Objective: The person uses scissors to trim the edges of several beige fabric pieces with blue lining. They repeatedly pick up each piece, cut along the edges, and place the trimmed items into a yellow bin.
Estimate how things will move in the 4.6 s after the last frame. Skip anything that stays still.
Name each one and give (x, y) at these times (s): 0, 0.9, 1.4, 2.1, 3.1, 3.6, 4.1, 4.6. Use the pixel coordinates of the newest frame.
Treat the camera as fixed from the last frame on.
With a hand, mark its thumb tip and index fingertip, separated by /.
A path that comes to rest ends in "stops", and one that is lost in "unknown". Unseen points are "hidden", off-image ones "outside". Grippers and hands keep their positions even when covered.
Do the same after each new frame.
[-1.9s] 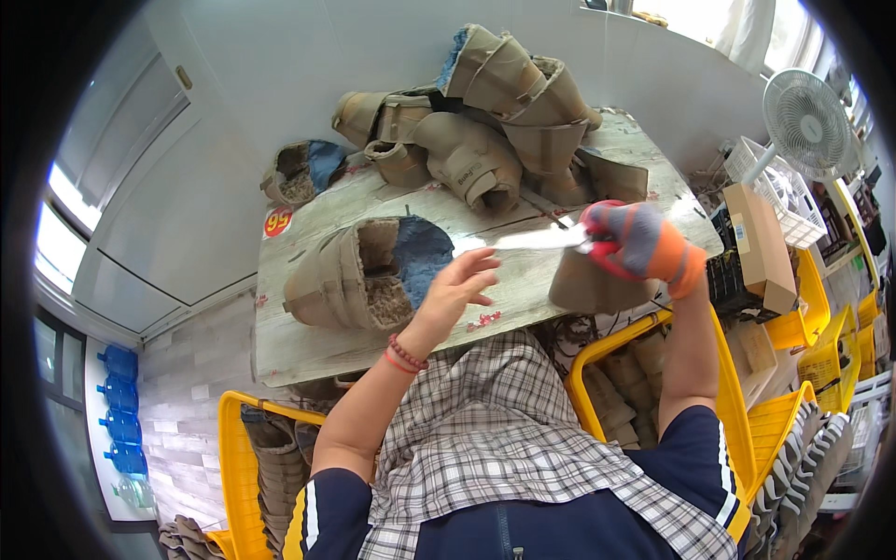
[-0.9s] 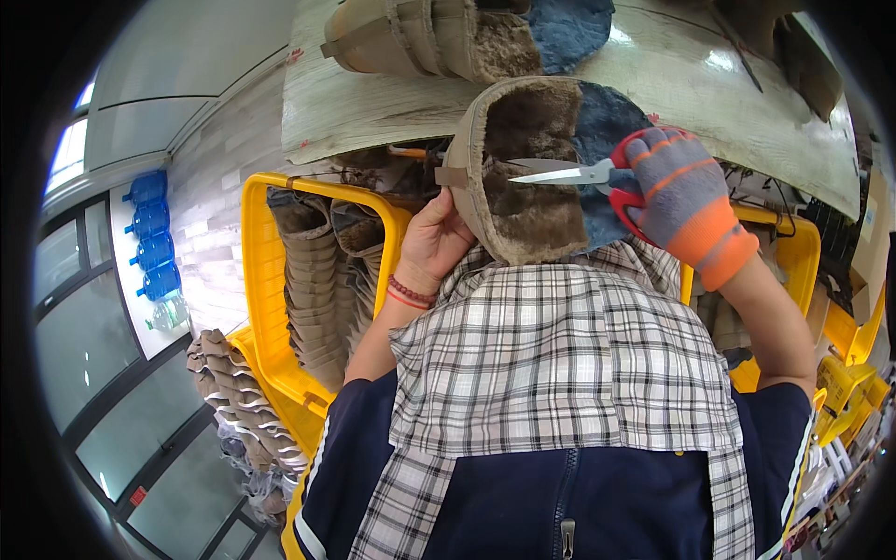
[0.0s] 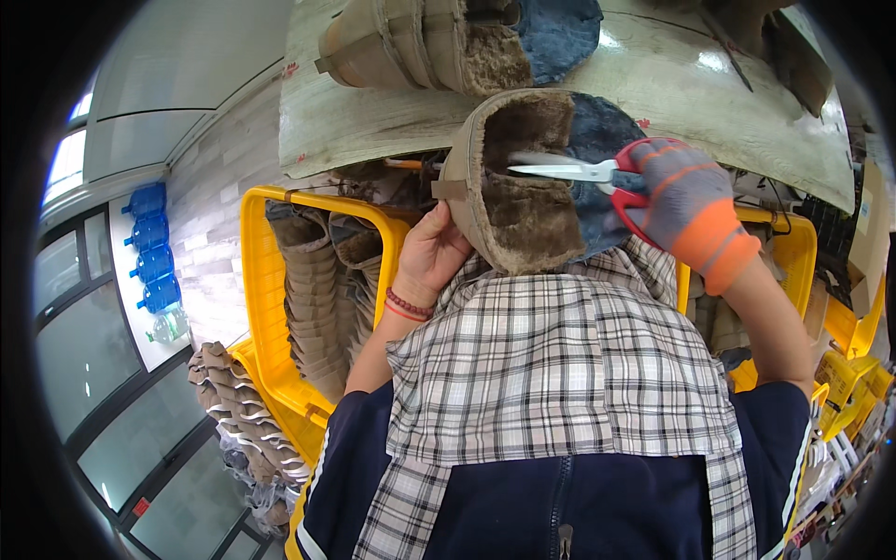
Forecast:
red-handled scissors: (602, 171) outside outside (832, 114) (551, 197) (528, 202) (578, 179) (629, 162)
nested stack of beige shoe uppers: (448, 42) (423, 17) (444, 28) (453, 39) stops
beige shoe upper with blue lining: (539, 179) outside (546, 30) stops
beige shoe upper with blue lining: (798, 67) (798, 67) (798, 67) (781, 160) (504, 194) (503, 198) (509, 199) (547, 202)
left hand: (436, 204)/(463, 186) (340, 29)/(366, 17) (334, 58)/(339, 47) (500, 142)/(508, 122) (449, 227)/(460, 215) (449, 231)/(464, 216) (449, 233)/(462, 217) (467, 222)/(480, 197)
right hand: (622, 197)/(631, 163) outside outside (805, 124)/(807, 115) (588, 206)/(580, 178) (557, 207)/(564, 190) (595, 215)/(609, 166) (582, 203)/(600, 170)

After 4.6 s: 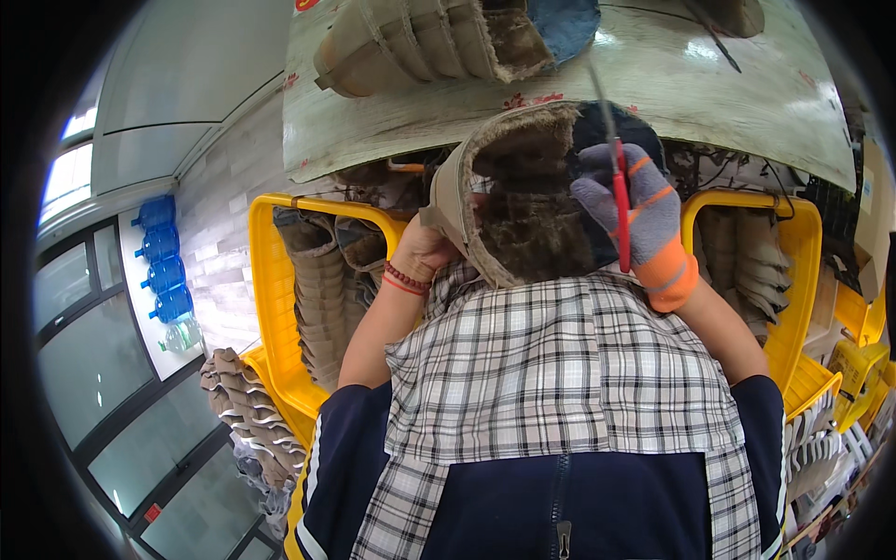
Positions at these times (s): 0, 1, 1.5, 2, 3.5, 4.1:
red-handled scissors: (615, 147) outside (590, 17) hidden (511, 188) (567, 208)
nested stack of beige shoe uppers: (441, 39) (438, 30) (467, 37) (484, 15) (469, 32) (469, 32)
beige shoe upper with blue lining: (539, 193) outside (588, 27) (601, 33) stops
beige shoe upper with blue lining: hidden hidden hidden hidden (562, 193) (516, 206)
left hand: (464, 218)/(477, 194) outside (407, 13)/outside outside (486, 198)/(513, 193) (449, 228)/(457, 207)
right hand: (571, 190)/(588, 157) (514, 19)/outside (570, 33)/(576, 14) unknown

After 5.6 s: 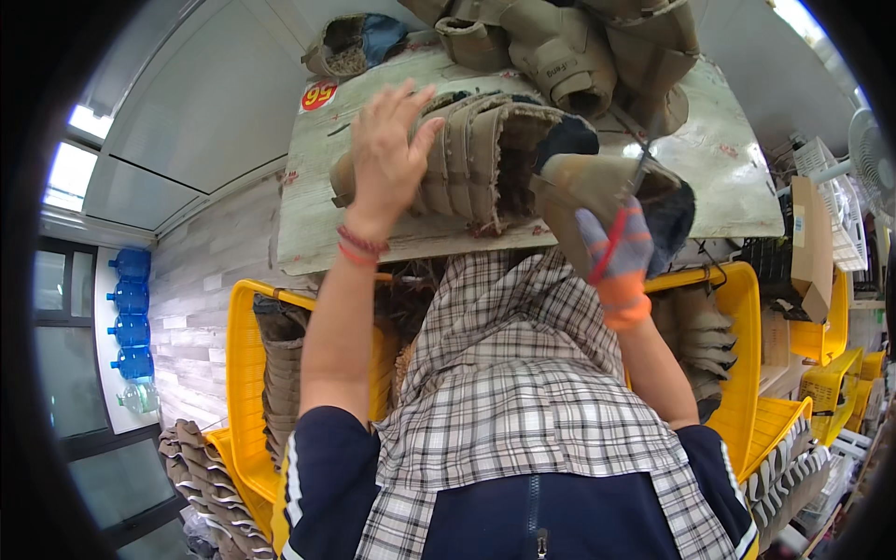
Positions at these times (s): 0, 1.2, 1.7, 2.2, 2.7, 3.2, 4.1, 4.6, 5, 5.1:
red-handled scissors: (630, 193) outside (760, 3) (808, 95) (776, 129) (759, 217) (458, 312) (511, 306) (495, 306) (493, 306)
beige shoe upper with blue lining: (609, 210) (548, 156) stops
beige shoe upper with blue lining: hidden outside outside (769, 42) (716, 105) (667, 189) (486, 289) (479, 298) stops
right hand: (573, 216)/(591, 187) outside (763, 31)/(777, 6) (808, 118)/(821, 100) (759, 149)/(774, 132) (706, 228)/(718, 218) (458, 345)/(472, 314) (533, 317)/(536, 294) (519, 313)/(523, 295) (519, 313)/(523, 296)

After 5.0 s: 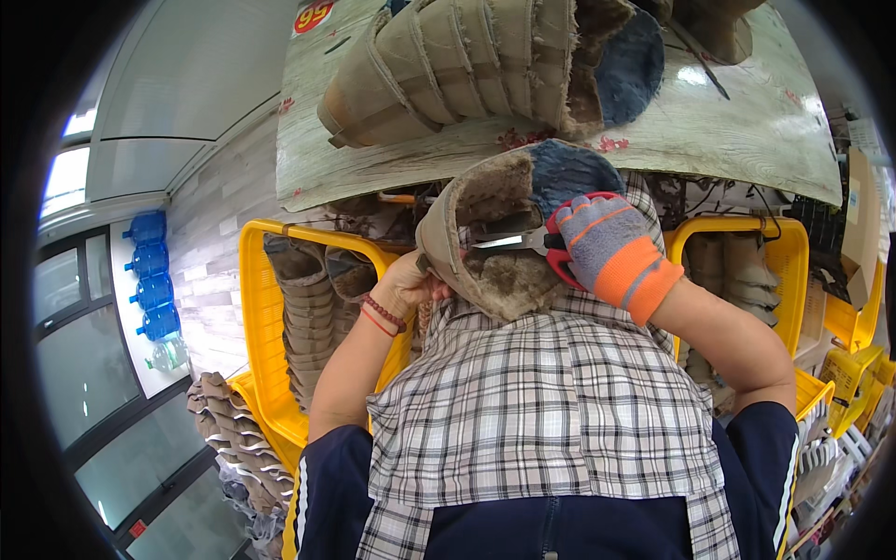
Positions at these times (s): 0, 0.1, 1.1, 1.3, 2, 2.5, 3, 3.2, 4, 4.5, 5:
red-handled scissors: (535, 239) (533, 239) (550, 196) (552, 194) (636, 207) (661, 55) (655, 101) (736, 134) (804, 165) (583, 253) (558, 251)
beige shoe upper with blue lining: (515, 227) (516, 226) (511, 230) (512, 229) (543, 231) (644, 71) (633, 80) (646, 82) stops
beige shoe upper with blue lining: outside outside outside outside outside outside outside outside (422, 83) (540, 254) (536, 252)
left hand: (435, 257)/(464, 250) (435, 257)/(464, 250) (444, 202)/(456, 193) (439, 208)/(454, 192) (481, 185)/(507, 173) outside outside outside (280, 184)/(265, 117) (473, 277)/(443, 221) (482, 284)/(462, 208)
right hand: (564, 250)/(569, 227) (564, 249)/(569, 228) (580, 207)/(584, 180) (580, 205)/(585, 181) (592, 259)/(610, 210) (608, 78)/(619, 47) (669, 107)/(633, 89) (738, 146)/(696, 125) (721, 187)/(715, 139) (598, 275)/(608, 252) (586, 270)/(602, 252)

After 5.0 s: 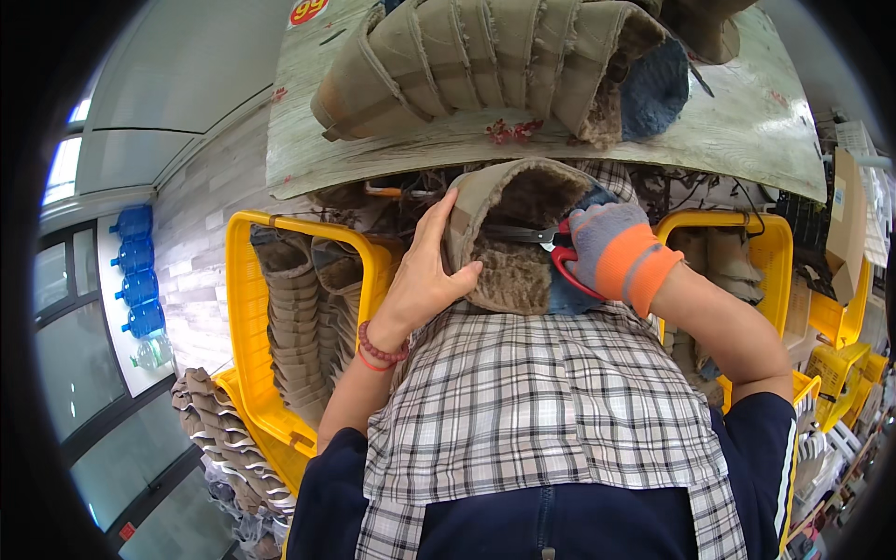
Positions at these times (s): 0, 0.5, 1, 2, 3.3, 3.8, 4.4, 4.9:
red-handled scissors: (546, 237) (564, 229) (744, 205) (659, 91) (590, 205) (542, 241) (533, 236) (530, 193)
nested stack of beige shoe uppers: (490, 59) (490, 59) (490, 59) (522, 53) (499, 68) stops
beige shoe upper with blue lining: (525, 235) (526, 236) (683, 187) (659, 80) stops
left hand: (472, 266)/(453, 193) (477, 271)/(452, 194) (625, 269)/(643, 141) outside (446, 235)/(437, 227) (452, 235)/(460, 218) (451, 231)/(457, 214) (452, 207)/(460, 195)
right hand: (574, 255)/(589, 238) (588, 262)/(605, 228) (671, 208)/(699, 174) (660, 109)/(642, 89) (624, 228)/(626, 196) (580, 246)/(579, 229) (575, 250)/(569, 221) (558, 197)/(561, 170)

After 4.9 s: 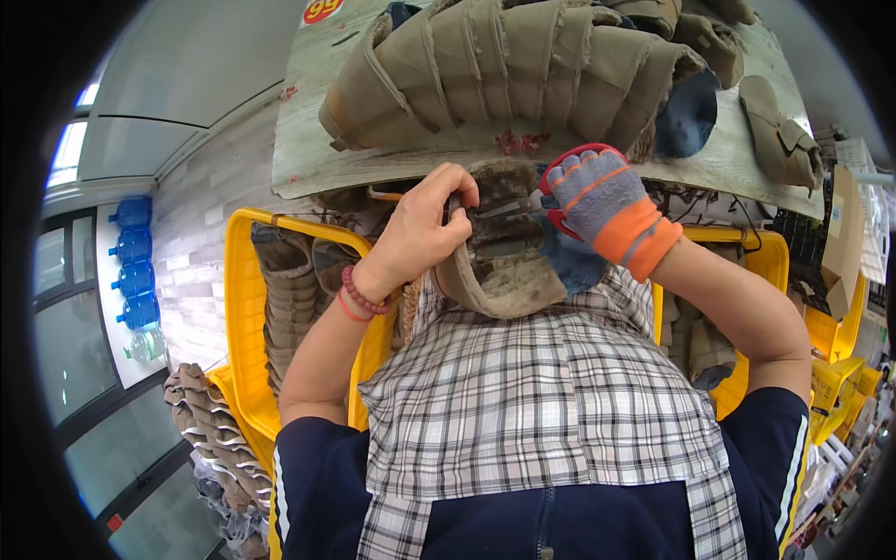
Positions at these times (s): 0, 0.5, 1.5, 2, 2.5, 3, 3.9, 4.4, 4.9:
red-handled scissors: (535, 203) (580, 192) (753, 174) (659, 65) (817, 193) (811, 228) (525, 236) (495, 243) (519, 231)
beige shoe upper with blue lining: (515, 241) (517, 241) (730, 166) (666, 84) (684, 91) stops
beige shoe upper with blue lining: (780, 134) (780, 134) (780, 134) (780, 134) (769, 134) (766, 145) (475, 232) stops
left hand: (459, 214)/(468, 202) (457, 213)/(467, 202) (481, 5)/outside (470, 15)/outside outside (766, 223)/(746, 162) (417, 261)/(411, 252) (422, 267)/(409, 251) (415, 259)/(420, 234)
right hand: (562, 208)/(566, 182) (590, 211)/(605, 183) (712, 167)/(731, 152) (628, 65)/(630, 52) (816, 176)/(818, 199) (791, 220)/(807, 232) (551, 256)/(554, 226) (532, 241)/(533, 233) (551, 241)/(555, 215)

